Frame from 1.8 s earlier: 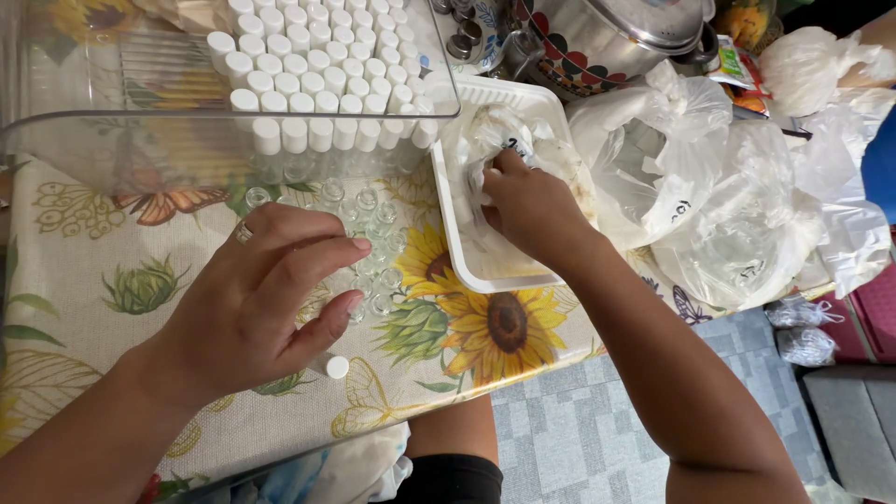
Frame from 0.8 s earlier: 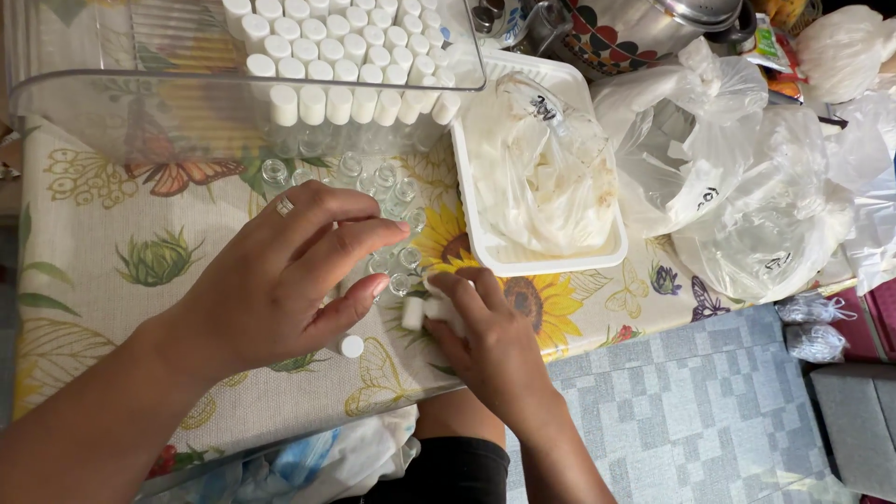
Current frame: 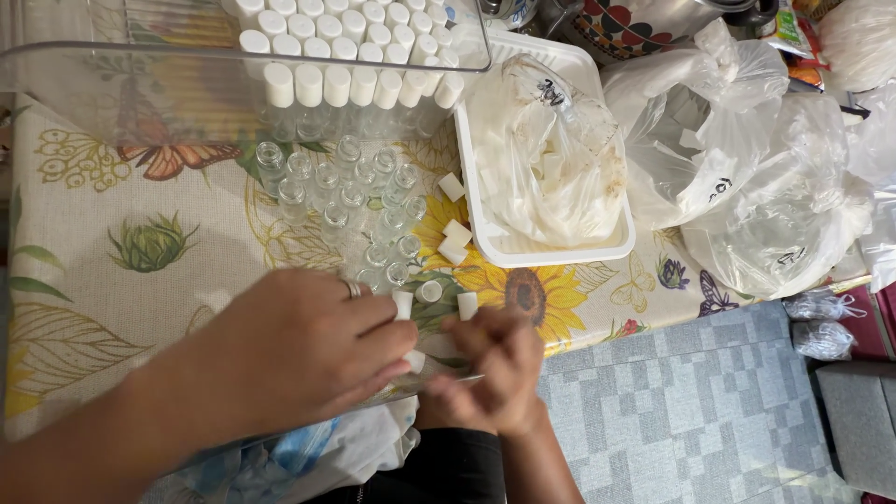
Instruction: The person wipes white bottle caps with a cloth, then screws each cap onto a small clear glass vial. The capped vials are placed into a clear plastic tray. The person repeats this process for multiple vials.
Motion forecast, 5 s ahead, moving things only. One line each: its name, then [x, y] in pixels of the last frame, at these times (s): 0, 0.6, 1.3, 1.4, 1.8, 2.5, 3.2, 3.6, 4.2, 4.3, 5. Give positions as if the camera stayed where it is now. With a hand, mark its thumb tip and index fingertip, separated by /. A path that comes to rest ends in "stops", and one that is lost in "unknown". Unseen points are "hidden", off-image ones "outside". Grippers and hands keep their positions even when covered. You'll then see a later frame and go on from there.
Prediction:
blue and white cloth: [322, 451] [322, 451] [322, 451] [322, 451] [322, 451] [322, 451] [322, 451] [322, 451] [322, 451] [322, 451] [339, 482]
glass vial with white cap: [342, 339] [342, 339] [231, 366] stops
white bottle cap: [430, 291] [430, 291] [430, 291] [430, 291] [430, 291] [430, 291] [430, 291] [430, 291] [400, 337] [401, 348] [504, 437]
white bottle cap: [402, 304] [402, 304] [402, 304] [402, 304] [402, 304] [407, 336] [351, 366] [312, 387] [288, 369] stops
white bottle cap: [414, 361] [500, 401] [275, 385] [271, 393] stops
left hand: [398, 375]/[376, 355] [367, 394]/[338, 341] [241, 398]/[219, 368] [241, 393]/[219, 359] [248, 400]/[211, 335] [252, 410]/[221, 353] [274, 430]/[231, 365] [276, 432]/[235, 364] [269, 469]/[263, 424] outside/[274, 497] outside
right hand: [423, 368]/[442, 324] [510, 439]/[509, 400] [277, 445]/[285, 402] [355, 398]/[367, 363] [400, 380]/[420, 365] [416, 369]/[424, 352] [387, 438]/[375, 420] [329, 436]/[351, 413] [403, 364]/[426, 361] [408, 379]/[430, 359] [502, 473]/[511, 431]

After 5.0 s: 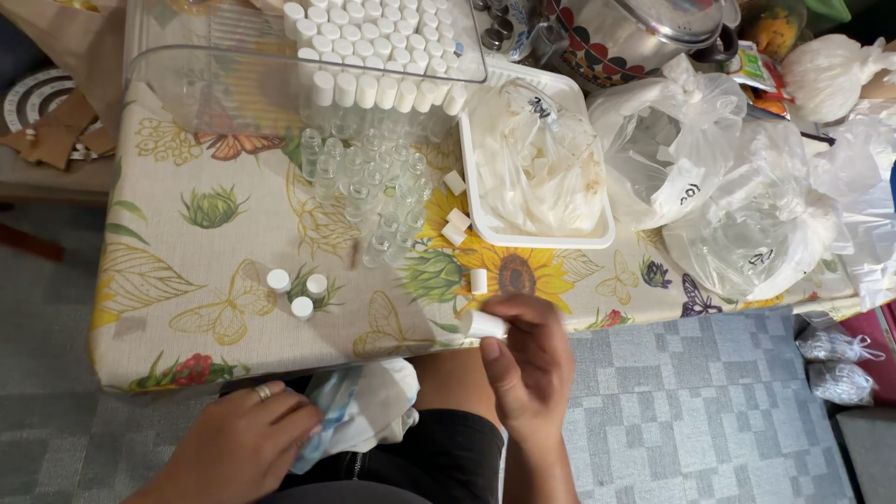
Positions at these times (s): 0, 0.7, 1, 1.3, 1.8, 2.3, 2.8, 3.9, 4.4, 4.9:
blue and white cloth: [353, 409] [369, 413] [401, 418] [362, 438] [361, 428] [392, 390] [375, 394] [365, 408] [362, 408] [359, 400]
white bottle cap: [454, 234] [454, 234] [454, 234] [454, 234] [454, 234] [454, 234] [454, 234] [441, 250] [435, 259] [434, 258]
white bottle cap: [484, 326] [442, 340] [423, 340] [406, 339] [351, 288] stops
white bottle cap: [479, 281] [479, 281] [479, 281] [479, 281] [479, 281] [514, 352] [410, 406] [425, 282] [388, 298] [366, 294]
left hand: [302, 441]/[306, 427] [368, 394]/[376, 376] [414, 387]/[414, 367] [358, 387]/[356, 393] [342, 443]/[354, 402] [332, 388]/[381, 385] [376, 359]/[391, 377] [360, 376]/[391, 391] [357, 374]/[388, 394] [348, 363]/[383, 373]
right hand: [478, 336]/[487, 309] [453, 343]/[444, 323] [402, 381]/[395, 365] [402, 361]/[416, 336] [460, 283]/[484, 270] [514, 366]/[526, 339] [378, 402]/[401, 364] [433, 272]/[444, 254] [383, 307]/[398, 286] [439, 273]/[447, 245]

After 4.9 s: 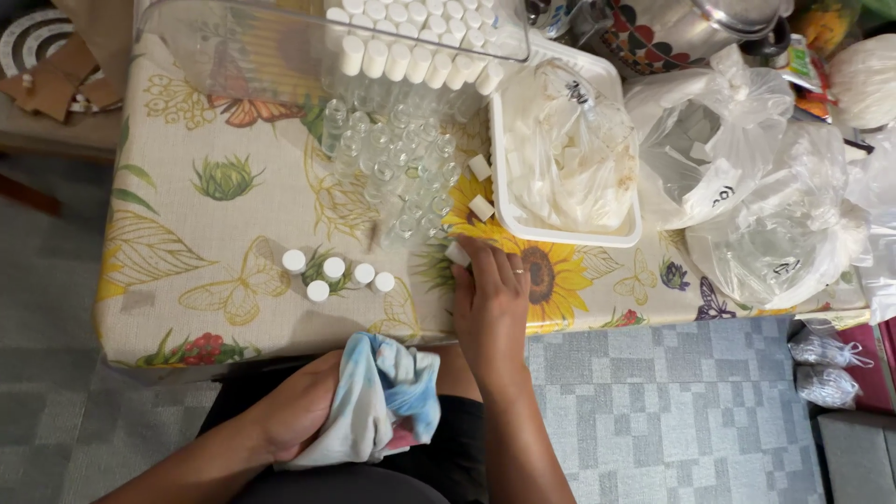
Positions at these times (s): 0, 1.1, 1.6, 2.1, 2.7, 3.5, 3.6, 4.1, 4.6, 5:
blue and white cloth: [375, 403] [400, 374] [364, 416] [365, 416] [373, 421] [397, 428] [387, 424] [434, 366] [417, 386] [408, 418]
white bottle cap: [480, 207] [480, 207] [480, 207] [480, 207] [469, 253] [441, 363] [425, 368] [462, 371] [453, 323] [447, 291]
white bottle cap: [458, 253] [437, 376] [479, 309] [414, 280] stops
left hand: [358, 354]/[393, 366] [418, 346]/[428, 362] [368, 417]/[384, 423] [366, 408]/[390, 411] [377, 418]/[397, 423] [389, 376]/[433, 384] [409, 364]/[436, 382] [438, 381]/[459, 345] [417, 352]/[435, 349] [412, 380]/[437, 386]
right hand: [461, 270]/[473, 241] [431, 375]/[451, 351] [465, 325]/[474, 301] [447, 273]/[461, 243] [468, 265]/[477, 233] [459, 367]/[462, 348] [439, 380]/[441, 364] [455, 381]/[509, 347] [425, 406]/[466, 397] [450, 306]/[463, 283]

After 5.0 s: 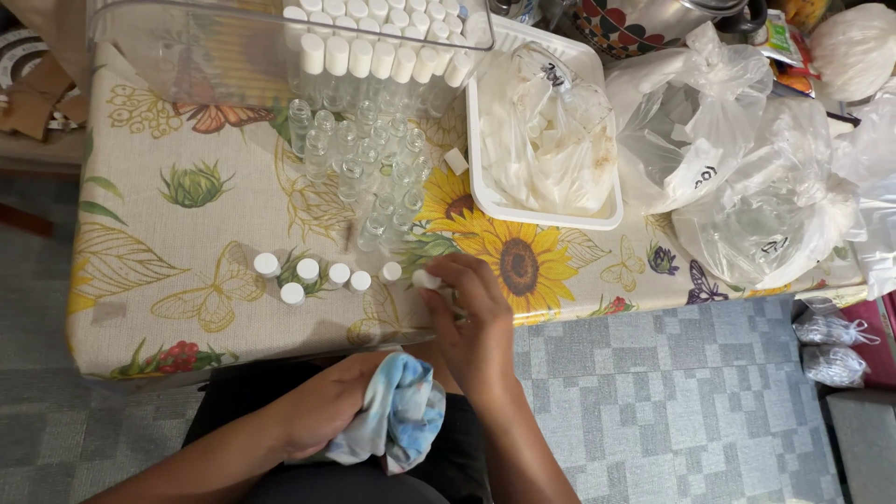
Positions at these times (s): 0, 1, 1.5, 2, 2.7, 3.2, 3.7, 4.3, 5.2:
blue and white cloth: [395, 410] [388, 417] [399, 427] [405, 382] [321, 389] stops
white bottle cap: [456, 161] [497, 181] [488, 301] [467, 269] [430, 213] [277, 43] [304, 62] [323, 89] [330, 104]
small clear glass vial: [300, 123] [300, 123] [300, 123] [300, 123] [300, 123] [278, 106] [264, 87] [274, 118] [274, 114]
left hand: [393, 370]/[420, 376] [380, 393]/[410, 408] [398, 397]/[422, 414] [422, 374]/[440, 363] [234, 318]/[242, 289] [280, 126]/[277, 84] [272, 108]/[260, 61] [283, 134]/[282, 101] [279, 127]/[262, 67]
right hand: [425, 294]/[437, 269] [482, 210]/[499, 171] [473, 307]/[493, 284] [415, 389]/[419, 354] [431, 232]/[439, 199] [306, 64]/[280, 16] [317, 84]/[303, 38] [325, 100]/[335, 70] [322, 91]/[342, 95]

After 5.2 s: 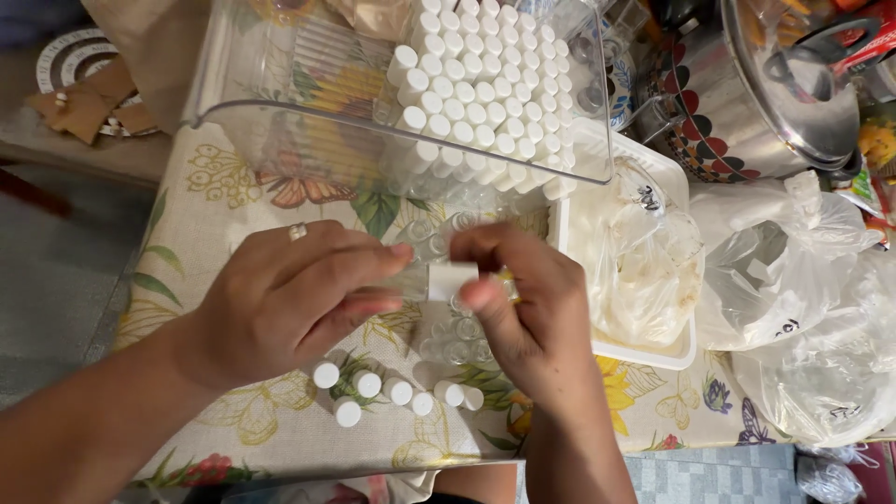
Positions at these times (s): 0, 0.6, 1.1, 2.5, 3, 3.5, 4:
white bottle cap: [452, 281] outside hidden hidden hidden hidden hidden
white bottle cap: [347, 413] [347, 413] [347, 413] hidden [391, 372] [450, 285] [429, 304]
small clear glass vial: [392, 286] outside [373, 110] hidden hidden hidden hidden
small clear glass vial: hidden [396, 252] [396, 252] [353, 235] [351, 239] [370, 303] [363, 306]
left hand: [397, 306]/[399, 252] [337, 284]/[260, 172] [335, 245]/[293, 180] [362, 262]/[354, 230] [357, 268]/[350, 230] [391, 330]/[385, 280] [363, 317]/[383, 293]
right hand: [449, 270]/[464, 267] [477, 8]/outside [395, 123]/[368, 117] [348, 424]/[333, 395] [398, 401]/[390, 365] [446, 319]/[463, 283] [445, 331]/[444, 328]

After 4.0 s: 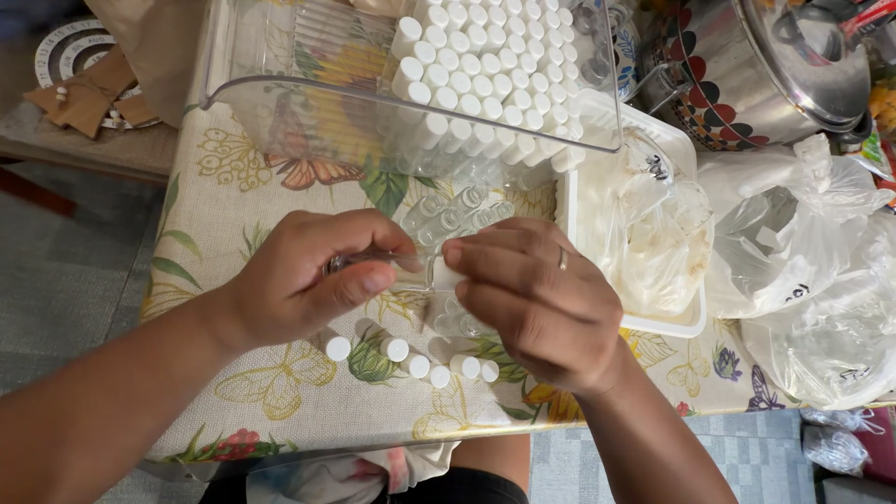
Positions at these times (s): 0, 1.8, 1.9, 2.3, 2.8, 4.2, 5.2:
white bottle cap: [396, 349] [396, 349] [396, 349] [443, 305] [511, 243] [469, 271] hidden
small clear glass vial: [423, 214] [423, 214] [423, 214] [423, 214] [395, 241] [408, 276] hidden
left hand: [386, 279]/[403, 260] [363, 195]/[342, 132] [366, 198]/[353, 147] [401, 241]/[408, 194] [418, 257]/[417, 214] [427, 306]/[438, 255] [386, 267]/[349, 153]

